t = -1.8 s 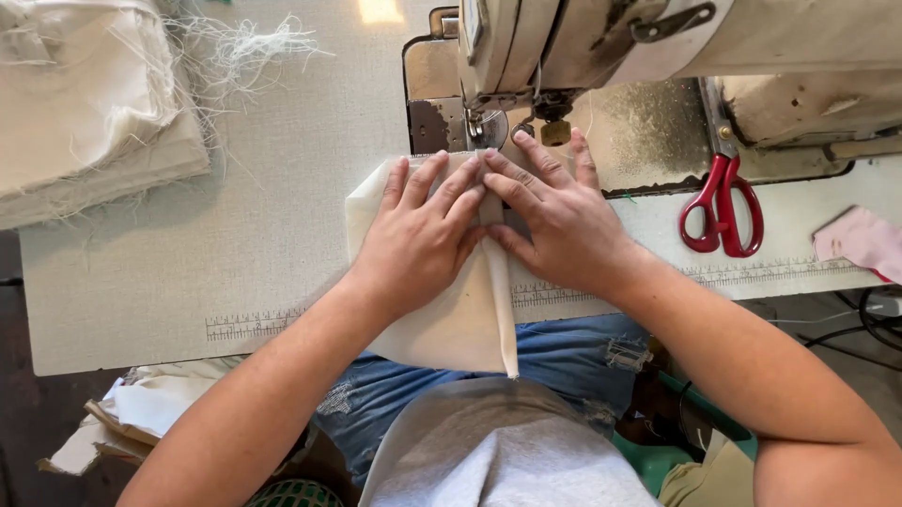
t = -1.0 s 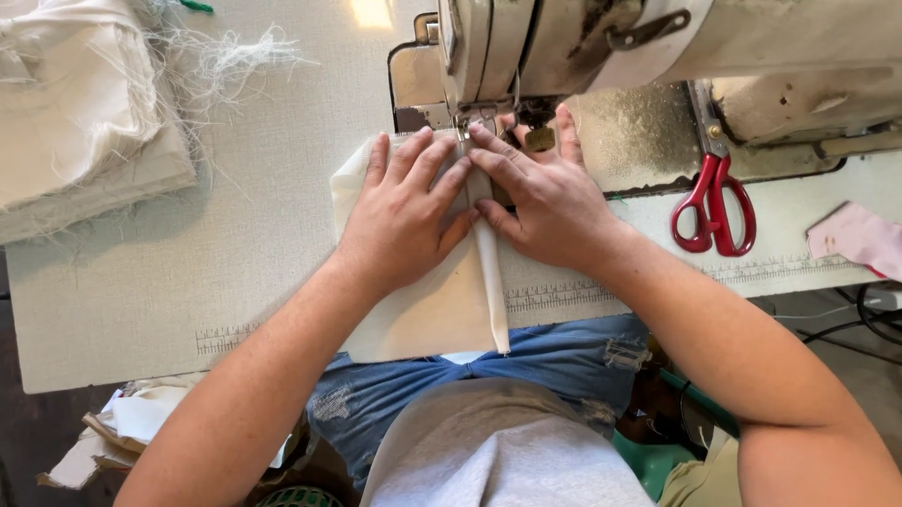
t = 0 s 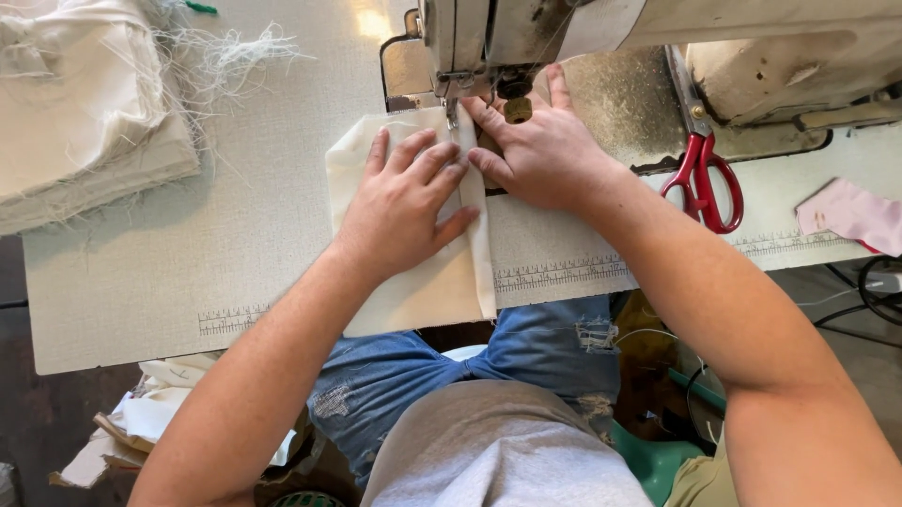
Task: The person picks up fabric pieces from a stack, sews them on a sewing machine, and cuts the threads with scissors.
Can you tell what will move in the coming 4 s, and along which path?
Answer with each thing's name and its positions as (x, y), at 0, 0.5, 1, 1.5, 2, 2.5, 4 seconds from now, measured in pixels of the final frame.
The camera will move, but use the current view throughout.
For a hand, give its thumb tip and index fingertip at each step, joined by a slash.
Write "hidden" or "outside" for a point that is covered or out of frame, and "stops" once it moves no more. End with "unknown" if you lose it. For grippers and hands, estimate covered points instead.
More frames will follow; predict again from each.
cream fabric piece: (413, 225) (407, 191) (409, 197) (415, 195) stops
left hand: (477, 210)/(464, 163) (452, 241)/(465, 197) (476, 245)/(471, 201) (475, 244)/(471, 224) (473, 244)/(465, 230) (483, 246)/(477, 214) (478, 275)/(463, 232)
right hand: (466, 152)/(458, 90) (525, 271)/(501, 257) (513, 304)/(484, 287) (499, 287)/(494, 282) (496, 273)/(503, 283) (515, 298)/(485, 280) (522, 304)/(491, 288)

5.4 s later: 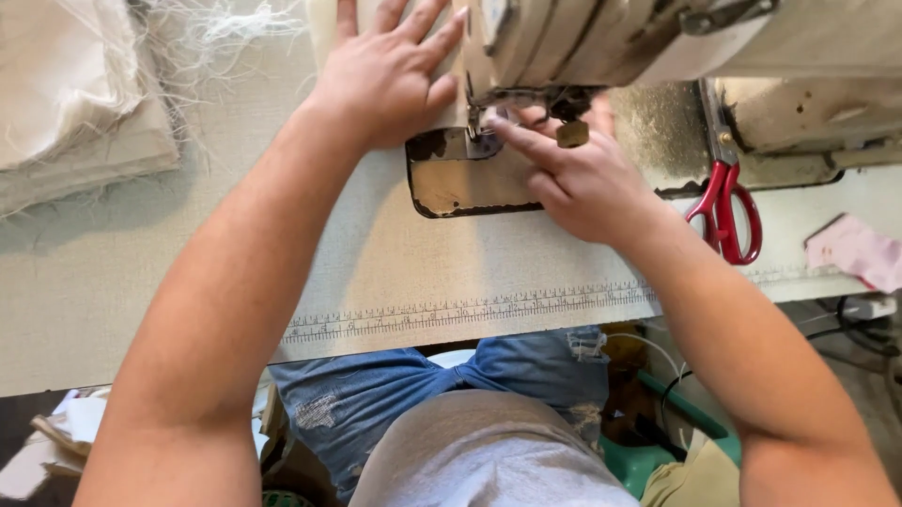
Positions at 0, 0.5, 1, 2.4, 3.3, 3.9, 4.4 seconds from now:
red-handled scissors: (723, 176) (757, 195) (751, 219) (701, 220) (662, 165) (683, 222) (683, 222)
cream fabric piece: (402, 35) (482, 45) hidden (369, 85) stops
cream fabric piece: hidden hidden hidden outside (212, 268) (394, 265) (377, 264)
left hand: (464, 62)/(464, 5) outside unknown
right hand: (542, 166)/(501, 124) (765, 249)/(784, 220) (761, 258)/(754, 254) (674, 262)/(704, 267) (655, 217)/(685, 182) (480, 259)/(521, 191) (442, 285)/(425, 246)

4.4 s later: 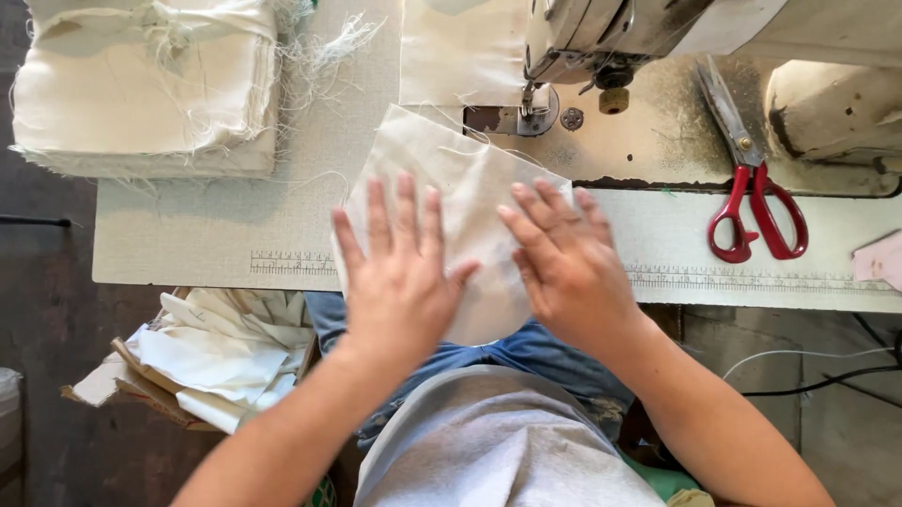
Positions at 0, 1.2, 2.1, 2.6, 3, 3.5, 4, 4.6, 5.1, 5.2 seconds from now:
cream fabric piece: (458, 225) (478, 260) (466, 261) (470, 261) (475, 270) (461, 266) (450, 269) (474, 253) stops
left hand: (481, 264)/(438, 190) (496, 165)/(495, 176) (457, 179)/(464, 174) (466, 169)/(473, 170) (445, 173)/(445, 194) (484, 242)/(448, 188) (507, 256)/(499, 191) (529, 240)/(535, 183) (535, 248)/(530, 180) (536, 249)/(530, 182)
right hand: (514, 253)/(503, 214) (564, 303)/(587, 283) (571, 291)/(589, 288) (585, 293)/(601, 293) (596, 295)/(590, 293) (538, 343)/(543, 330) (518, 192)/(511, 168) (531, 228)/(533, 161) (551, 199)/(552, 166) (564, 178)/(554, 165)

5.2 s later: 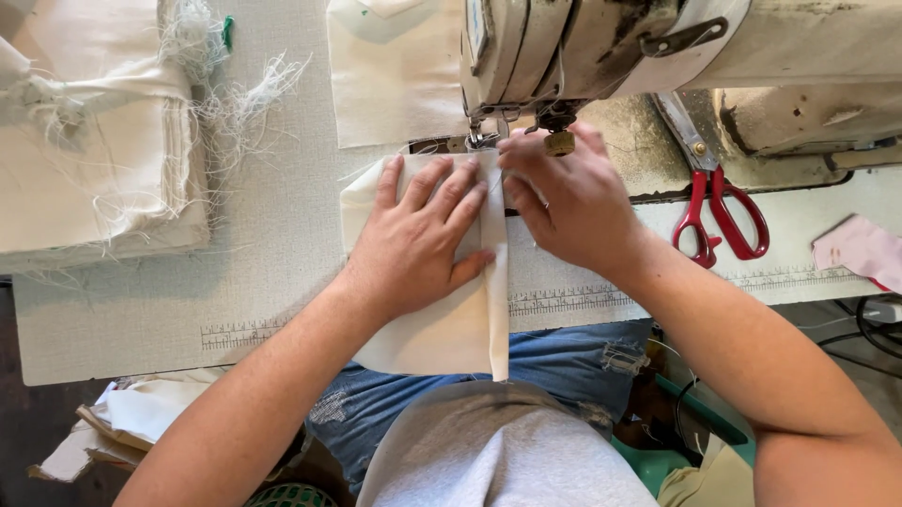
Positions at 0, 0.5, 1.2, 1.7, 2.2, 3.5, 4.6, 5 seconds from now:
cream fabric piece: (427, 268) (433, 258) (428, 253) (430, 246) (428, 230) (424, 220) (429, 228) (431, 224)
left hand: (495, 253)/(482, 183) (498, 241)/(489, 162) (495, 232)/(483, 157) (498, 241)/(484, 180) (498, 228)/(488, 161) (503, 309)/(470, 232) (471, 236)/(447, 176) (501, 240)/(503, 172)
right hand: (514, 179)/(501, 166) (498, 201)/(490, 156) (494, 191)/(487, 143) (503, 209)/(508, 138) (803, 177)/(831, 152) (711, 361)/(698, 350) (510, 330)/(499, 317) (515, 323)/(507, 318)

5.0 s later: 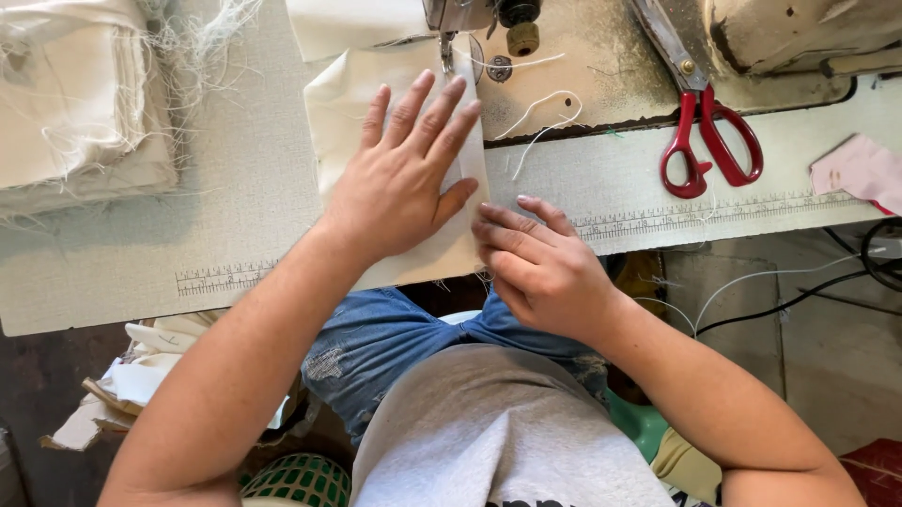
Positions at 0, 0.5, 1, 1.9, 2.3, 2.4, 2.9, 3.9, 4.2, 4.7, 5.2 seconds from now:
red-handled scissors: (696, 101) (696, 101) (696, 101) (696, 101) (696, 101) (696, 101) (696, 101) (696, 101) (694, 93) (701, 110) (583, 161)
cream fabric piece: (399, 162) (405, 162) (399, 154) (395, 132) (383, 77) (377, 56) outside (404, 8) outside stops
left hand: (474, 179)/(472, 107) (490, 236)/(498, 164) (481, 305)/(487, 249) (463, 223)/(446, 162) (458, 171)/(441, 100) (454, 150)/(439, 80) (451, 67)/(441, 14) outside (460, 132)/(417, 46) (386, 101)/(391, 104) (384, 91)/(388, 93)
right hand: (488, 259)/(481, 256) (496, 270)/(486, 257) (514, 290)/(479, 251) (517, 267)/(484, 243) (512, 212)/(474, 191) (510, 192)/(470, 172) (512, 114)/(466, 95) (814, 192)/(781, 155) (685, 163)/(701, 124) (700, 180)/(723, 145) (621, 206)/(642, 215)

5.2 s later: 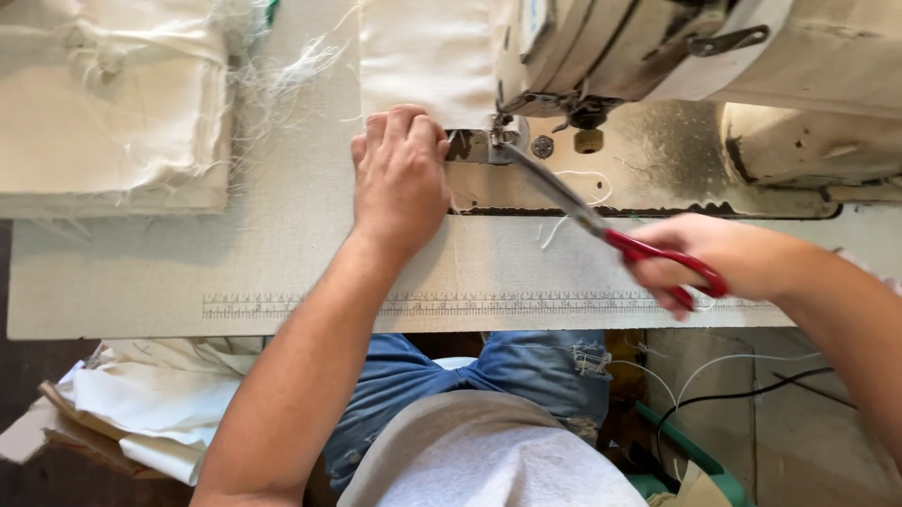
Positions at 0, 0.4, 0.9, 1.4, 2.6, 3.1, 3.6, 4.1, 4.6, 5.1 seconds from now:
red-handled scissors: (609, 234) (576, 223) (888, 333) (704, 282) (605, 196) (609, 200) (597, 190) (726, 187) (714, 167) (708, 181)
cream fabric piece: hidden hidden hidden hidden hidden hidden hidden (61, 19) (81, 8) (68, 37)
left hand: (439, 144)/(440, 145) (431, 149)/(437, 151) (779, 487)/(829, 403) (532, 277)/(514, 200) (511, 251)/(510, 207) (480, 173)/(471, 173) (465, 155)/(465, 151) (396, 115)/(405, 93) (60, 74)/(17, 54) outside
right hand: (636, 277)/(654, 288) (600, 267)/(619, 276) outside/(853, 399) (717, 331)/(729, 344) (624, 218)/(664, 250) (627, 223)/(650, 249) (621, 227)/(645, 244) (704, 234)/(758, 234) (707, 225)/(726, 192) (708, 241)/(729, 197)

